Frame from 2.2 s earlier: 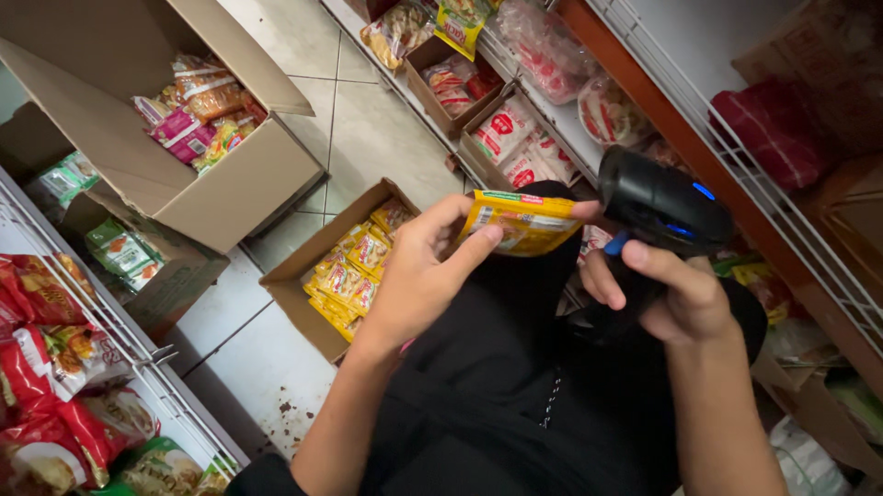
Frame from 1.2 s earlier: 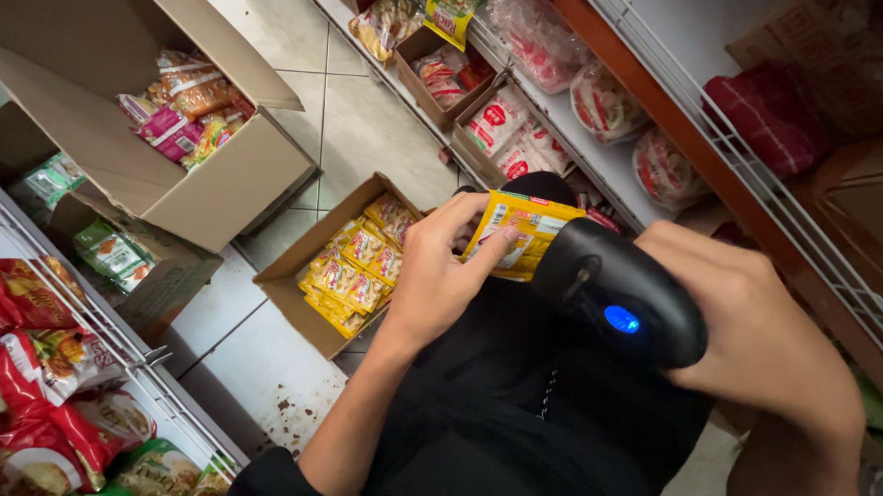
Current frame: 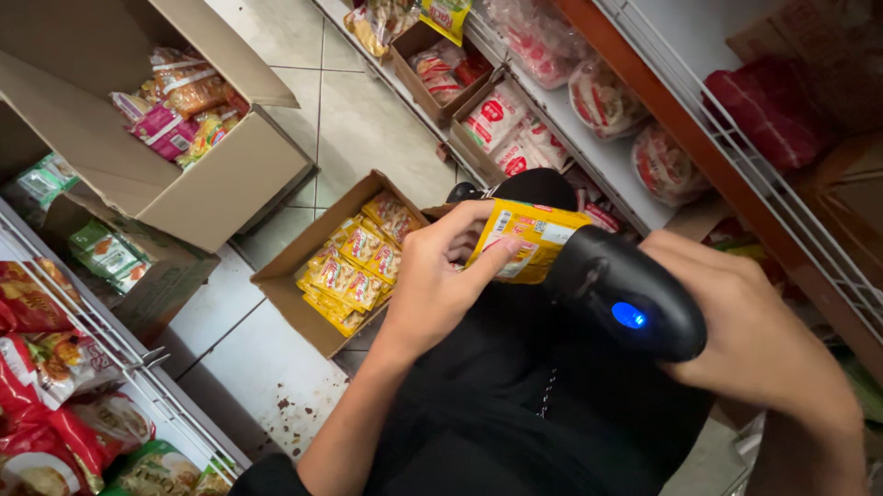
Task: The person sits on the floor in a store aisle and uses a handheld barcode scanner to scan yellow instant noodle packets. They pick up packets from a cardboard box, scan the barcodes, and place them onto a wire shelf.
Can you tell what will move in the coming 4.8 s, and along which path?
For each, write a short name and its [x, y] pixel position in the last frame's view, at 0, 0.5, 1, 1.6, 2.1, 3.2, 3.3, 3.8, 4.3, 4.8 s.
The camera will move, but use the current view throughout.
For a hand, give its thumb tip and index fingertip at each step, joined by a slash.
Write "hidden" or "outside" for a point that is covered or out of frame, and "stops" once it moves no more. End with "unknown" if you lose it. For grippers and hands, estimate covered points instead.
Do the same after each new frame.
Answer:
black handheld barcode scanner: [628, 296] [634, 266] [663, 234] [638, 313] [655, 308] [697, 295] [694, 321] [710, 308] [638, 165] [726, 128]
strip of yellow Masako packets: [531, 242] [528, 238] [536, 239] [541, 264] [541, 260] [554, 269] [558, 268] [561, 268] [508, 168] [547, 116]
left hand: [516, 246]/[512, 216] [518, 246]/[514, 204] [527, 262]/[534, 229] [534, 269]/[537, 238] [537, 274]/[541, 227] [554, 285]/[559, 242] [555, 286]/[558, 241] [561, 283]/[564, 238] [492, 168]/[497, 136] [467, 203]/[453, 148]
right hand: [654, 346]/[627, 279] [606, 317]/[611, 239] [620, 268]/[598, 229] [645, 355]/[627, 299] [659, 364]/[638, 279] [695, 351]/[670, 280] [696, 382]/[663, 300] [700, 375]/[671, 282] [625, 190]/[573, 155] [732, 148]/[650, 116]

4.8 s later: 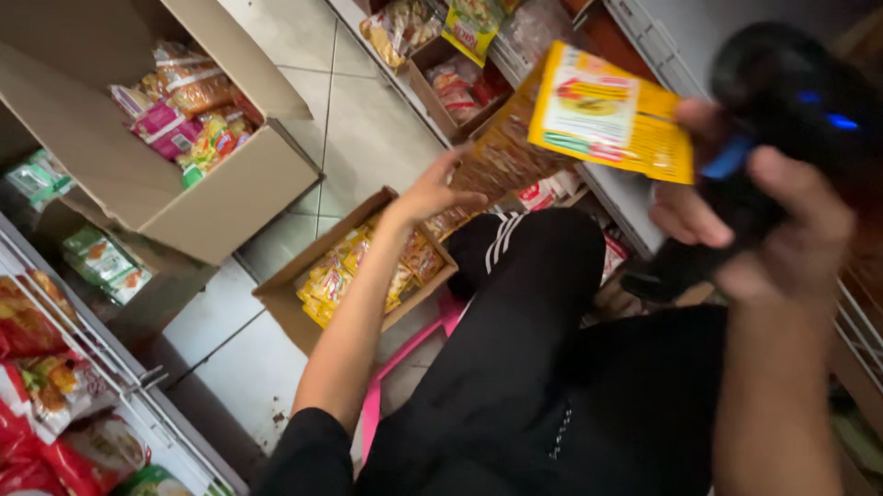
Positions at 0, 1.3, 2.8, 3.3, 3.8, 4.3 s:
black handheld barcode scanner: [773, 145] [590, 200] [688, 164] [662, 151] [663, 125] [667, 150]
strip of yellow Masako packets: [586, 121] [506, 164] [534, 139] [540, 155] [538, 182] [513, 192]
left hand: [485, 202]/[473, 145] [483, 141]/[495, 131] [521, 172]/[523, 128] [530, 151]/[537, 135] [512, 204]/[523, 184] [488, 163]/[495, 148]
right hand: [778, 165]/[693, 128] [576, 185]/[564, 179] [649, 161]/[652, 137] [633, 140]/[624, 129] [603, 146]/[610, 118] [572, 194]/[613, 150]

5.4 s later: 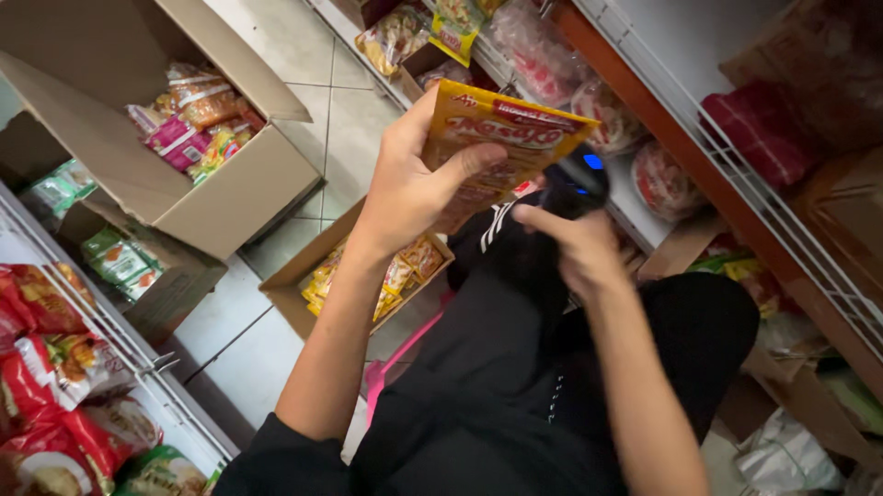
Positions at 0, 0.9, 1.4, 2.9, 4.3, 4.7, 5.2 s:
black handheld barcode scanner: [573, 190] [685, 217] [669, 293] [695, 332] [709, 341] [791, 337] outside
strip of yellow Masako packets: [499, 149] [560, 234] [612, 347] [599, 360] [613, 315] [673, 295] hidden
left hand: [496, 157]/[489, 117] [534, 286]/[517, 174] [616, 348]/[666, 341] [585, 309]/[592, 289] [606, 307]/[596, 242] [653, 312]/[680, 254] unknown
right hand: [518, 217]/[539, 170] [610, 235]/[615, 186] [682, 314]/[633, 300] [638, 353]/[645, 321] [629, 319]/[653, 292] [703, 304]/[742, 266] outside

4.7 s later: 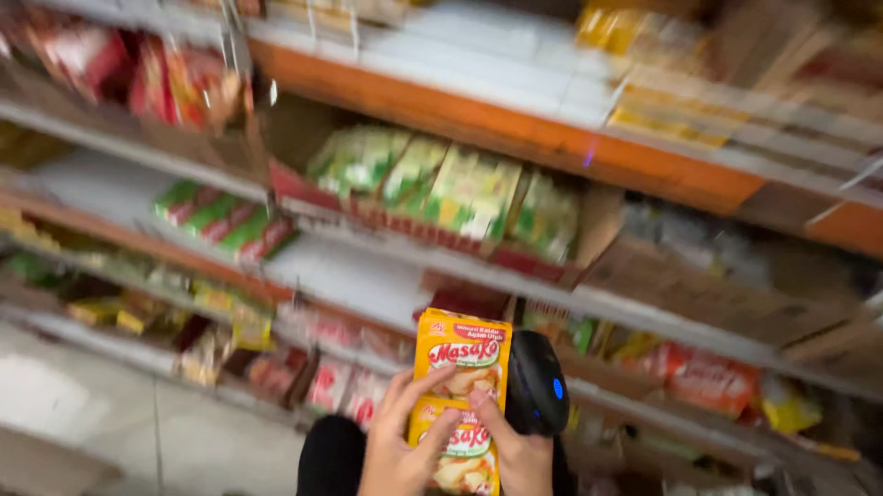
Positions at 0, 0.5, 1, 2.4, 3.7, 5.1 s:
black handheld barcode scanner: [535, 386] [693, 206] [766, 193] [675, 63] [277, 492] [328, 456]
strip of yellow Masako packets: [461, 400] [505, 138] [559, 60] [571, 59] hidden hidden
left hand: [454, 418]/[447, 373] [487, 138]/[494, 74] [557, 58]/[553, 15] [613, 81]/[579, 58] outside [325, 493]/[334, 489]
right hand: [479, 395]/[492, 357] [647, 230]/[649, 223] [720, 206]/[716, 192] [614, 78]/[608, 90] outside/[282, 489] [326, 472]/[334, 461]

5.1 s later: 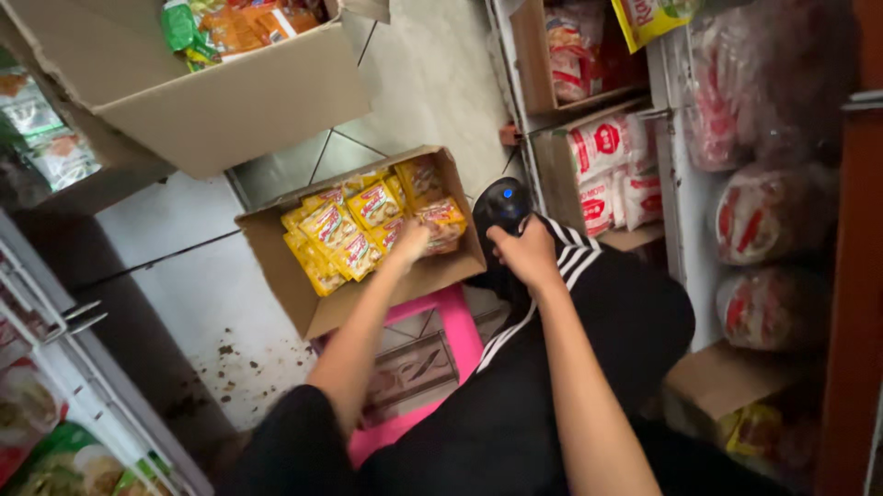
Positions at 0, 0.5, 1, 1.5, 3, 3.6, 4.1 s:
black handheld barcode scanner: [504, 218] [490, 217] [480, 218] [459, 235] [805, 418] [813, 472] [785, 473]
strip of yellow Masako packets: [439, 225] [415, 379] [405, 460] [378, 407] hidden hidden hidden
left hand: [434, 224]/[438, 226] [417, 247]/[423, 228] [421, 292]/[378, 217] [406, 263]/[398, 236] [709, 357]/[705, 333] [722, 354]/[723, 331] [725, 347]/[723, 324]
right hand: [493, 231]/[501, 226] [458, 240]/[458, 224] [453, 221]/[453, 213] [433, 226]/[434, 220] [744, 425]/[764, 405] outside/[818, 464] outside/[815, 459]

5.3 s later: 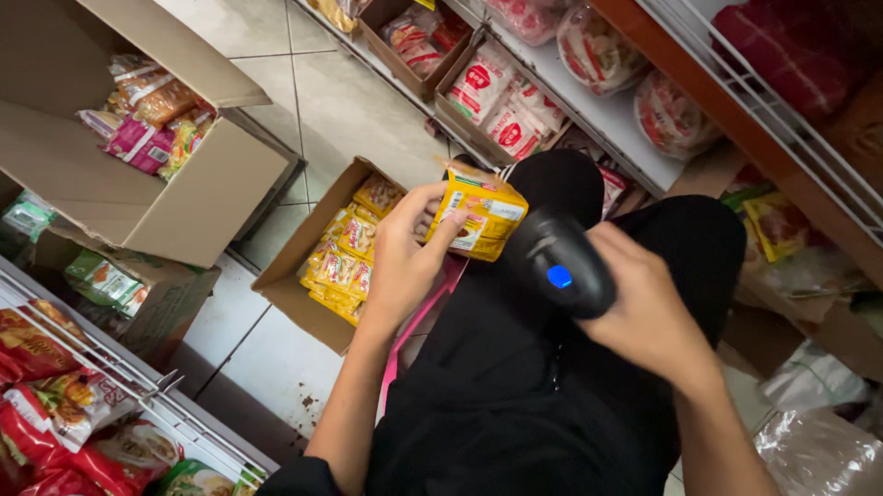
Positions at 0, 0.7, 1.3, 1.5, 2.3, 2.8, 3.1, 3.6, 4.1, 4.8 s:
black handheld barcode scanner: [559, 265] [548, 244] [579, 211] [564, 263] [574, 250] [625, 199] [627, 205] [597, 278] [601, 227] [657, 261]
strip of yellow Masako packets: [479, 215] [470, 215] [482, 210] [477, 236] [493, 216] [507, 197] [469, 222] [493, 223] [501, 199] [523, 214]
left hand: [463, 213]/[458, 187] [463, 215]/[458, 184] [472, 226]/[467, 210] [468, 226]/[466, 213] [478, 231]/[482, 201] [485, 241]/[480, 211] [464, 229]/[446, 182] [485, 236]/[462, 187] [504, 244]/[478, 159] [512, 220]/[510, 202]
right hand: [564, 294]/[564, 252] [531, 288]/[537, 238] [544, 254]/[547, 213] [574, 296]/[565, 252] [545, 295]/[551, 237] [594, 225]/[579, 175] [585, 250]/[589, 209] [627, 327]/[601, 260] [563, 276]/[558, 236] [638, 307]/[637, 255]

